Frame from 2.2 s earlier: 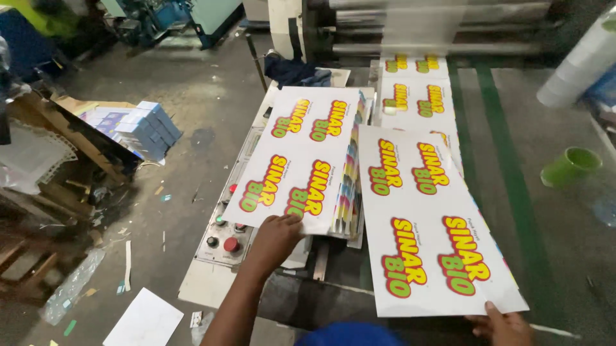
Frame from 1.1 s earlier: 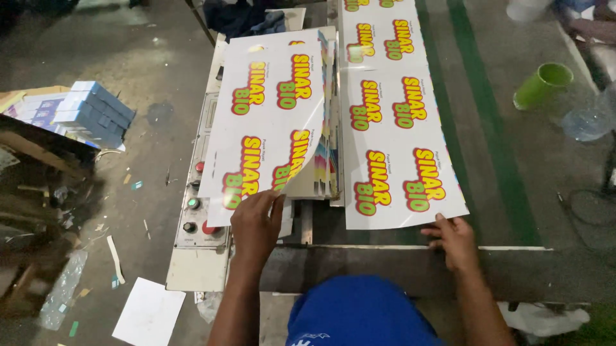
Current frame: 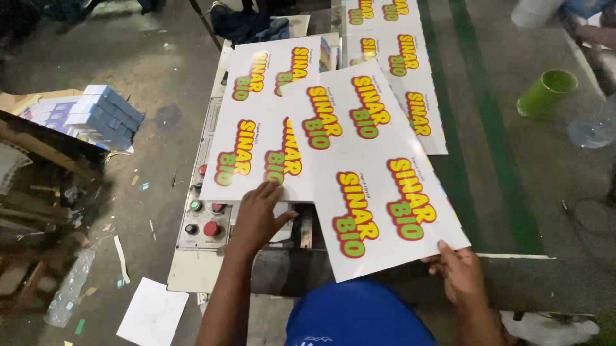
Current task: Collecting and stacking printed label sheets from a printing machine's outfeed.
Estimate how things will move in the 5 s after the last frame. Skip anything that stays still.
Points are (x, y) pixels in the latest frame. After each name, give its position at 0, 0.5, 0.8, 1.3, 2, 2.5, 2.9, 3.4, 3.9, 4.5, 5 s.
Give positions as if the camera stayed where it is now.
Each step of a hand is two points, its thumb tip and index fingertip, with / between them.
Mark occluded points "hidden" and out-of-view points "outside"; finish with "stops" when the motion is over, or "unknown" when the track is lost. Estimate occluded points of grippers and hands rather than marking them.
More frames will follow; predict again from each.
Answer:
SINAR BIO label sheet: (368, 161) (408, 172) (409, 175) (391, 159) (360, 50) (360, 50) (360, 50) (360, 50) (360, 50) (360, 50) hidden
SINAR BIO label sheet: (268, 113) (261, 108) (261, 103) (258, 119) (261, 173) (358, 164) (406, 173) (411, 176) (393, 164) (360, 50) (360, 50)
SINAR BIO label sheet: hidden hidden hidden hidden (224, 122) (224, 122) (224, 122) (260, 115) (267, 135) (299, 153) (350, 169)
left hand: (292, 211)/(283, 190) (276, 190)/(272, 192) (272, 180)/(269, 178) (294, 196)/(291, 193) (367, 240)/(363, 235) (315, 206)/(314, 195) (288, 200)/(283, 190) (294, 193)/(289, 194) (308, 204)/(303, 207) (362, 232)/(358, 229) (327, 209)/(324, 198)
right hand: (441, 243)/(434, 239) (469, 259)/(465, 252) (472, 266)/(468, 262) (452, 246)/(446, 247) (397, 236)/(389, 232) (435, 238)/(429, 234) (470, 260)/(466, 256) (466, 272)/(461, 266) (441, 244)/(439, 244) (396, 243)/(388, 230) (428, 241)/(421, 238)

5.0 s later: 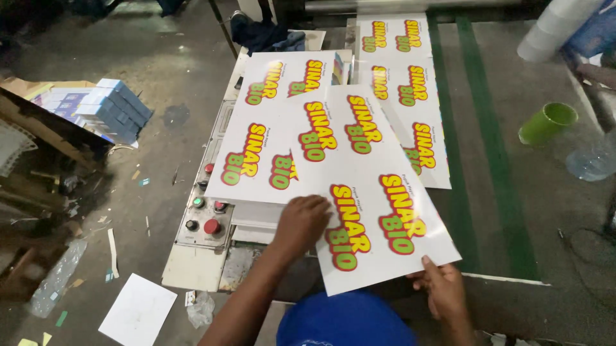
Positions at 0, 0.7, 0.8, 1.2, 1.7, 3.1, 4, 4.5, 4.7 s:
SINAR BIO label sheet: (358, 181) (416, 195) (418, 197) (413, 197) (400, 164) (392, 42) stops
SINAR BIO label sheet: (271, 120) (280, 115) (284, 114) (283, 117) (272, 129) (351, 167) (337, 152) (381, 154) (411, 149)
SINAR BIO label sheet: hidden hidden hidden hidden hidden (276, 149) (282, 148) (298, 142) (291, 130)
left hand: (330, 219)/(328, 207) (286, 192)/(283, 191) (281, 185)/(276, 183) (288, 190)/(280, 191) (279, 188)/(274, 185) (351, 236)/(347, 218) (336, 226)/(330, 205) (332, 242)/(323, 214) (315, 237)/(311, 214)
right hand: (425, 259)/(419, 256) (467, 288)/(465, 281) (467, 290)/(464, 285) (459, 288)/(457, 282) (438, 241)/(434, 241) (427, 248)/(421, 247) (389, 237)/(374, 237) (427, 234)/(423, 236) (442, 231)/(437, 230)

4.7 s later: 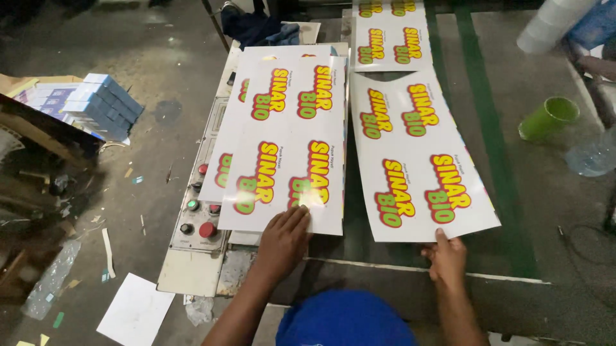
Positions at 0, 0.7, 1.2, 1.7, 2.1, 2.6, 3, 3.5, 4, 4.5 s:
SINAR BIO label sheet: (412, 152) (397, 97) (410, 22) (410, 22) (410, 22) (410, 22) (410, 22) hidden hidden hidden
SINAR BIO label sheet: (287, 136) (288, 131) (299, 123) (369, 138) (418, 154) (401, 136) (399, 5) stops
SINAR BIO label sheet: hidden hidden hidden (272, 117) (272, 117) (274, 123) (284, 128) (323, 161) (394, 172) (410, 188)
left hand: (311, 238)/(307, 214) (297, 221)/(294, 213) (322, 214)/(319, 207) (360, 230)/(359, 215) (304, 216)/(296, 193) (293, 206)/(290, 202) (307, 219)/(304, 213) (378, 257)/(372, 241) (317, 215)/(302, 192) (303, 213)/(299, 201)
right hand: (439, 230)/(434, 228) (402, 163)/(399, 162) (372, 208)/(367, 199) (413, 230)/(407, 230) (449, 244)/(444, 239) (424, 211)/(420, 207) (409, 224)/(408, 216) (392, 239)/(382, 235) (462, 257)/(458, 250) (470, 273)/(469, 266)

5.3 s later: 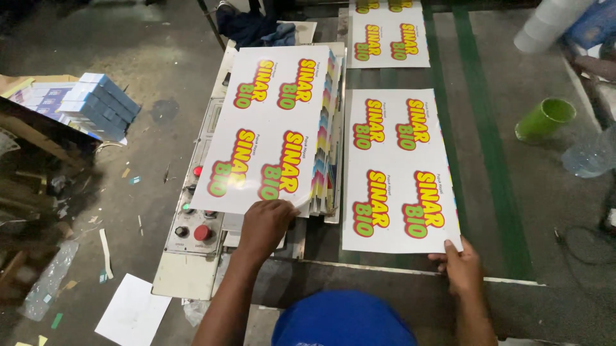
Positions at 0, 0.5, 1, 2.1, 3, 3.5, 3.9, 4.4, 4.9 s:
SINAR BIO label sheet: (397, 163) (392, 118) (390, 77) outside outside outside hidden hidden hidden
SINAR BIO label sheet: (268, 123) (261, 113) (266, 96) (381, 119) (390, 96) (398, 62) stops
SINAR BIO label sheet: hidden hidden hidden (266, 117) (266, 117) (265, 113) (276, 125) (330, 150) (402, 158)
left hand: (296, 213)/(291, 212) (298, 217)/(290, 206) (292, 209)/(290, 205) (339, 219)/(337, 206) (287, 210)/(286, 203) (264, 181)/(259, 183) (312, 198)/(311, 191) (356, 242)/(352, 225) (296, 225)/(287, 202)
right hand: (446, 240)/(443, 234) (432, 181)/(430, 173) (426, 127)/(423, 124) (421, 218)/(415, 213) (434, 169)/(431, 165) (432, 185)/(437, 176) (391, 215)/(385, 205) (395, 221)/(388, 216) (454, 231)/(449, 226)

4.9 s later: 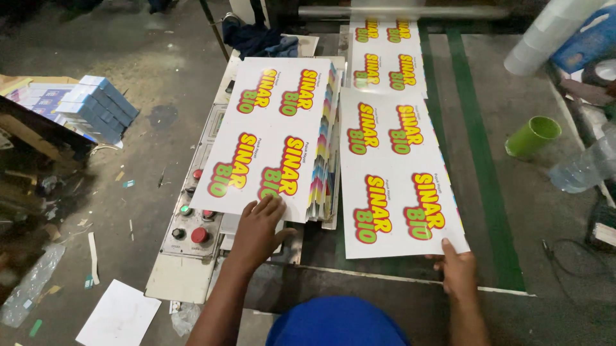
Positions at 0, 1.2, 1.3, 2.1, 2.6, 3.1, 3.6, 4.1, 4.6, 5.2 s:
SINAR BIO label sheet: (395, 167) (385, 114) (386, 101) (406, 1) (406, 1) (406, 1) (406, 1) (406, 1) hidden hidden
SINAR BIO label sheet: (269, 131) (269, 113) (271, 108) (302, 70) (379, 112) (409, 136) (406, 117) (392, 69) (408, 18) (408, 18)
SINAR BIO label sheet: hidden hidden hidden hidden (272, 122) (273, 121) (280, 115) (287, 97) (296, 70) (377, 105)
left hand: (291, 230)/(283, 208) (282, 216)/(281, 210) (282, 215)/(282, 209) (329, 192)/(326, 180) (348, 221)/(347, 207) (286, 218)/(285, 211) (287, 208)/(283, 207) (285, 201)/(281, 199) (289, 169)/(287, 165) (357, 222)/(354, 204)
right hand: (444, 240)/(440, 236) (420, 176)/(415, 174) (418, 162)/(414, 160) (368, 190)/(359, 182) (412, 209)/(409, 204) (440, 212)/(435, 209) (433, 196)/(429, 194) (413, 139)/(412, 138) (399, 161)/(394, 157) (411, 209)/(405, 206)

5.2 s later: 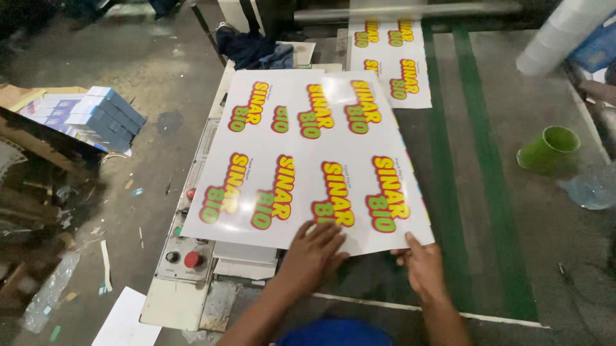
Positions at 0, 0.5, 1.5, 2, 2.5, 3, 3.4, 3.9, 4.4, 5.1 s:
SINAR BIO label sheet: (348, 154) (395, 160) (367, 108) (367, 108) (367, 108) (367, 108) (367, 108) hidden hidden hidden
SINAR BIO label sheet: (258, 146) (261, 146) (275, 165) (332, 199) (385, 202) (375, 181) (364, 192) stops
SINAR BIO label sheet: hidden hidden hidden (247, 154) (252, 151) (256, 154) (243, 152) (297, 191) (387, 204) (383, 199)
SINAR BIO label sheet: hidden hidden hidden hidden hidden hidden (181, 265) (181, 265) (181, 265) (193, 272)
left hand: (344, 257)/(341, 237) (274, 249)/(274, 240) (332, 252)/(329, 244) (316, 261)/(313, 245) (264, 246)/(264, 240) (258, 245)/(257, 241) (231, 228)/(230, 223) (361, 301)/(359, 284) (278, 263)/(267, 239) (257, 252)/(253, 252)
right hand: (408, 235)/(402, 231) (438, 236)/(433, 233) (368, 247)/(359, 238) (416, 257)/(409, 256) (447, 271)/(443, 265) (426, 239)/(421, 237) (431, 235)/(438, 224) (372, 271)/(354, 277) (446, 294)/(441, 287) (421, 288)/(419, 281)

